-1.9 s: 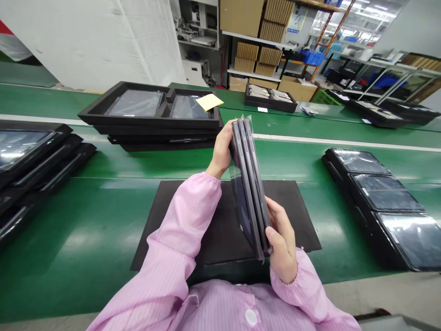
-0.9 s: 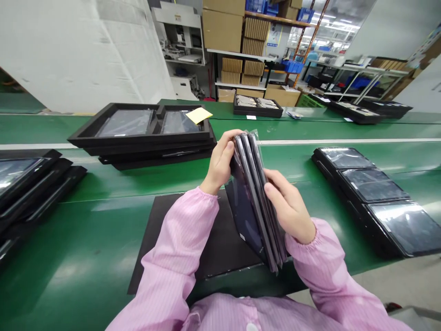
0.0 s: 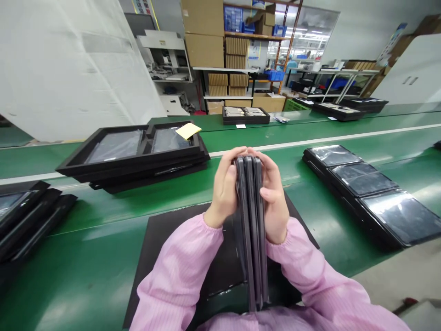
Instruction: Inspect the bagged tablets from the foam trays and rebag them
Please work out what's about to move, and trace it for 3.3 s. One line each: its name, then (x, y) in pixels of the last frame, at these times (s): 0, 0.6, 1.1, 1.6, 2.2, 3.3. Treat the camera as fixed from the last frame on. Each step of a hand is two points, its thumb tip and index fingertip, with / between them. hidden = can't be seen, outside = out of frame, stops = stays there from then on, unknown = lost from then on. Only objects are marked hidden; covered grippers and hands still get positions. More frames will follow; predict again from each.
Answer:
grey tablet in clear film: (260, 230) (264, 239) (264, 239) (265, 244) (272, 246) (234, 266)
grey tablet in clear film: (254, 230) (257, 239) (257, 239) (257, 245) (265, 246) (226, 266)
grey tablet in clear film: (246, 230) (249, 240) (249, 240) (248, 245) (257, 247) (217, 268)
left hand: (230, 168)/(246, 151) (254, 207)/(254, 162) (263, 206)/(252, 169) (252, 193)/(254, 172) (264, 215)/(261, 176) (229, 210)/(224, 184)
right hand: (258, 189)/(251, 153) (262, 199)/(260, 163) (262, 215)/(261, 166) (261, 195)/(263, 174) (273, 196)/(270, 174) unknown

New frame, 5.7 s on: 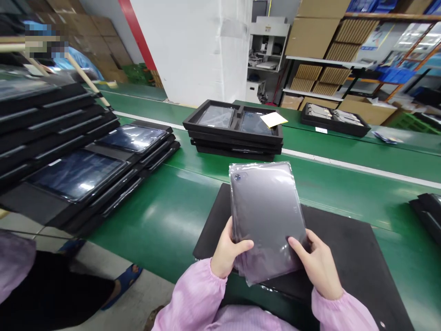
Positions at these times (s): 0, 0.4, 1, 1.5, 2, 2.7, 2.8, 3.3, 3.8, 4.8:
grey tablet in clear film: (269, 219) (275, 224) (426, 272) (363, 251) (353, 258) stops
grey tablet in clear film: (266, 223) (272, 226) (235, 211) (228, 205) (227, 203) (245, 218) (246, 219) (251, 220) (250, 219) (321, 236)
grey tablet in clear film: (263, 228) (271, 227) (231, 213) (223, 207) (221, 204) (246, 222) (246, 222) (252, 224) (250, 223) (228, 217)
clear protective back film: hidden hidden (234, 209) (226, 203) (224, 201) (248, 218) (245, 217) (212, 240) (253, 220) (320, 236)
left hand: (255, 242)/(245, 214) (252, 249)/(248, 222) (224, 218)/(218, 211) (217, 219)/(215, 215) (215, 218)/(214, 218) (233, 238)/(231, 220) (235, 240)/(233, 221) (234, 242)/(232, 225) (229, 230)/(230, 220) (211, 243)/(212, 230)

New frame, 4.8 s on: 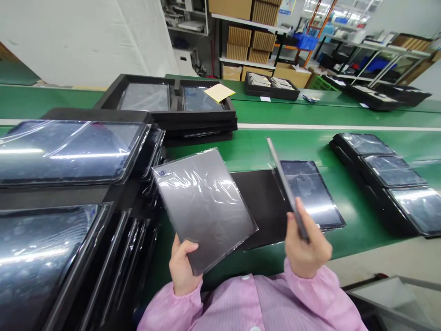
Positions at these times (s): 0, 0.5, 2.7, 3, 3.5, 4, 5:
grey tablet in clear film: (288, 188) (268, 194) (276, 206) stops
grey tablet in clear film: (205, 208) (194, 214) (231, 207) (240, 208) (231, 209) (218, 211) (233, 199)
clear protective back film: (205, 208) (194, 214) (191, 263) (198, 261) (198, 260) (199, 260) (231, 199)
left hand: (194, 241)/(191, 228) (178, 258)/(179, 238) (203, 269)/(203, 240) (210, 270)/(214, 247) unknown
right hand: (289, 215)/(290, 200) (268, 228)/(259, 208) (223, 244)/(199, 233) (196, 212)/(191, 184) (209, 234)/(182, 220) (203, 307)/(184, 273) (234, 180)/(231, 152)

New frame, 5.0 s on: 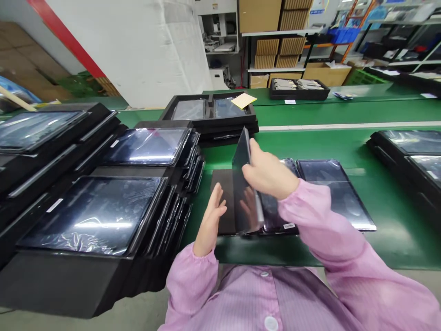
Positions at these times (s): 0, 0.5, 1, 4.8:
grey tablet in clear film: (336, 193) (336, 193) (331, 198) outside
grey tablet in clear film: (279, 204) (279, 204) (279, 204) outside
grey tablet in clear film: (246, 184) (224, 194) (235, 197) (424, 130)
black foam sheet: (265, 207) (265, 207) (265, 207) outside
stack of foam sheets and bagged tablets: (413, 170) (413, 170) (413, 170) (437, 181)
left hand: (224, 205)/(219, 183) (202, 212)/(205, 195) (211, 214)/(208, 201) (375, 120)/(383, 126)
right hand: (247, 168)/(246, 146) (308, 171)/(307, 158) (357, 190)/(355, 187) outside

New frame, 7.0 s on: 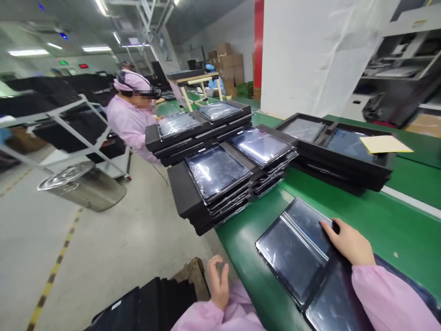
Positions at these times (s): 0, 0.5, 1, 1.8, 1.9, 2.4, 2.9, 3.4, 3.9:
clear screen film with white label: (296, 250) (296, 250) (296, 250) (296, 250) (296, 250) (325, 265) (302, 236) (314, 248) (276, 250)
right hand: (320, 218)/(325, 223) (321, 219)/(323, 225) (322, 220)/(326, 221) (342, 236)/(344, 231) (355, 240)/(351, 232) outside/(409, 315) (368, 311)/(353, 288) (334, 284)/(319, 253) (335, 314)/(305, 292)

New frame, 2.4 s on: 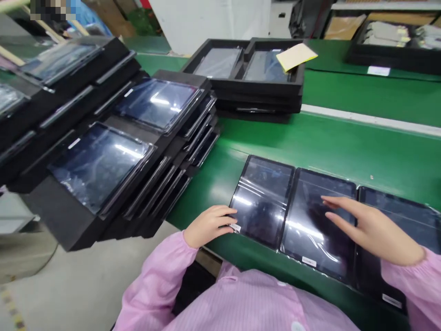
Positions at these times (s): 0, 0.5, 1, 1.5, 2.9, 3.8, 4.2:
clear screen film with white label: (263, 200) (244, 185) (253, 192) (212, 217) (264, 193) stops
clear screen film with white label: (320, 223) (320, 223) (320, 223) (320, 223) (320, 223) (323, 214) (282, 205)
left hand: (236, 226)/(235, 225) (215, 214)/(218, 220) (230, 218)/(223, 205) (230, 218)/(224, 209) (279, 235)/(282, 204) (280, 229)/(280, 202) (281, 227)/(280, 200)
right hand: (327, 212)/(320, 201) (295, 216)/(287, 204) (271, 212)/(257, 194) (269, 238)/(246, 235) (340, 182)/(335, 177) (350, 182)/(341, 164) (316, 162)/(307, 152)

